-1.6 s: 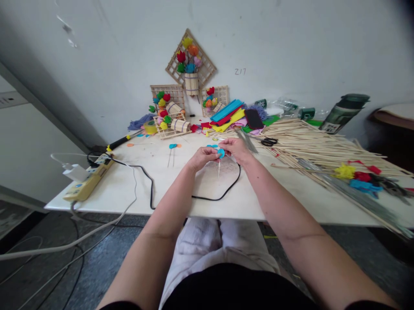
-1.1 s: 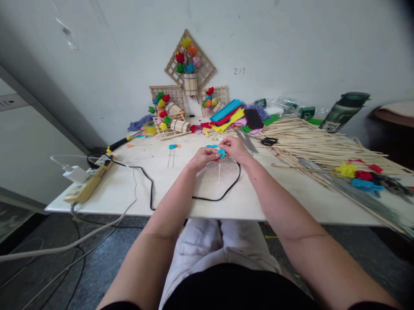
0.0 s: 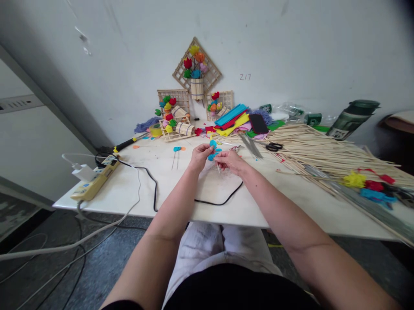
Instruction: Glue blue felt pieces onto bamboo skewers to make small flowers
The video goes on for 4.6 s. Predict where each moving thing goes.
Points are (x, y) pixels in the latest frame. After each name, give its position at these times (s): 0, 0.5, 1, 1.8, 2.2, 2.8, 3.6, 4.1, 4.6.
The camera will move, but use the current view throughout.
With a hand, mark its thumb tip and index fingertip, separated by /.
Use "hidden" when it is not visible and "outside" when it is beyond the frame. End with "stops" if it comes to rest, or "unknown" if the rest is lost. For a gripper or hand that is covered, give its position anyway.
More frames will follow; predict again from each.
blue felt flower on a bamboo skewer: (213, 146) (207, 144) (207, 143) (207, 144) (208, 143) (209, 145) (222, 149) stops
left hand: (214, 148)/(212, 148) (208, 146)/(207, 146) (207, 146)/(207, 146) (209, 145)/(208, 146) (208, 146)/(209, 147) (211, 147)/(209, 149) (224, 154)/(223, 155) (226, 152)/(224, 154) (226, 151)/(224, 152)
right hand: (213, 159)/(216, 161) (215, 160)/(216, 161) (215, 164)/(215, 165) (217, 163)/(216, 165) (219, 163)/(217, 165) (216, 155)/(219, 161) (220, 148)/(224, 150) (223, 145)/(226, 148) (222, 142)/(226, 146)

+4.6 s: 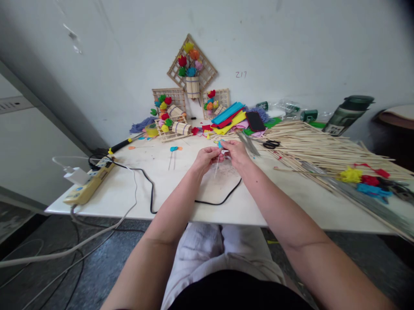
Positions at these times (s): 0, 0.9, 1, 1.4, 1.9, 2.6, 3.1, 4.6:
blue felt flower on a bamboo skewer: (220, 147) (207, 142) (206, 142) (202, 142) (199, 141) (201, 143) stops
white hot glue gun: (224, 155) (226, 153) (226, 152) (227, 149) (235, 129) (225, 137) (224, 137) (222, 138)
left hand: (223, 149)/(221, 151) (208, 145)/(207, 146) (207, 145)/(206, 146) (204, 145)/(203, 145) (201, 145)/(200, 145) (203, 146)/(202, 146) stops
right hand: (219, 140)/(223, 145) (229, 160)/(234, 155) unknown

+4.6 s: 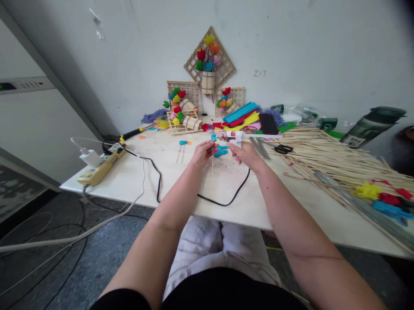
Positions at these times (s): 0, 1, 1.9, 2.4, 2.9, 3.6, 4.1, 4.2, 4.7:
blue felt flower on a bamboo skewer: (213, 139) (213, 139) (205, 134) (203, 133) (209, 136) (213, 137) stops
white hot glue gun: (235, 136) (236, 136) (238, 144) (236, 156) stops
left hand: (215, 142)/(215, 142) (215, 142)/(215, 142) (206, 138)/(205, 137) (203, 137)/(204, 136) (210, 139)/(210, 139) (213, 141)/(214, 141) stops
right hand: (227, 145)/(232, 151) (226, 145)/(233, 152) (234, 149)/(241, 150) (236, 162)/(237, 161) (259, 146)/(257, 147) (265, 149)/(263, 150) (267, 150)/(265, 150) (267, 150)/(266, 151) (266, 144)/(262, 143)

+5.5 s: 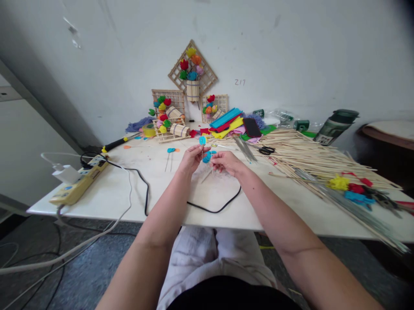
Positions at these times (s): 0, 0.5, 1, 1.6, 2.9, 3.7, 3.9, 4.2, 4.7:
blue felt flower on a bamboo skewer: (202, 142) (204, 143) (213, 150) (215, 151) (203, 141) stops
left hand: (204, 147)/(203, 147) (205, 147)/(204, 148) (213, 154)/(211, 155) (213, 156)/(213, 157) (204, 145)/(203, 145) stops
right hand: (211, 161)/(213, 160) (208, 161)/(208, 161) (215, 147)/(217, 150) (216, 147)/(218, 149) (206, 160)/(209, 162) (207, 160)/(210, 164) (207, 161)/(210, 165) stops

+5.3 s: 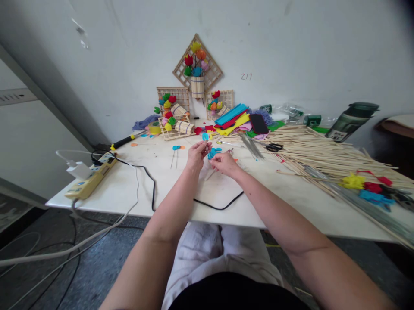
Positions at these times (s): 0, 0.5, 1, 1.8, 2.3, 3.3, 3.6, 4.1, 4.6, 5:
blue felt flower on a bamboo skewer: (205, 139) (197, 136) (186, 135) (189, 137) (202, 139) stops
white hot glue gun: hidden (224, 160) (224, 160) (239, 136) (238, 136) (231, 139) (229, 140) (230, 140) stops
left hand: (207, 142)/(206, 142) (198, 139)/(198, 140) (188, 138)/(188, 139) (191, 139)/(190, 140) (203, 141)/(202, 143) stops
right hand: (210, 161)/(212, 166) (225, 158)/(228, 154) (228, 166)/(230, 156) (234, 145)/(234, 147) (225, 146)/(227, 147) (221, 151)/(224, 157) stops

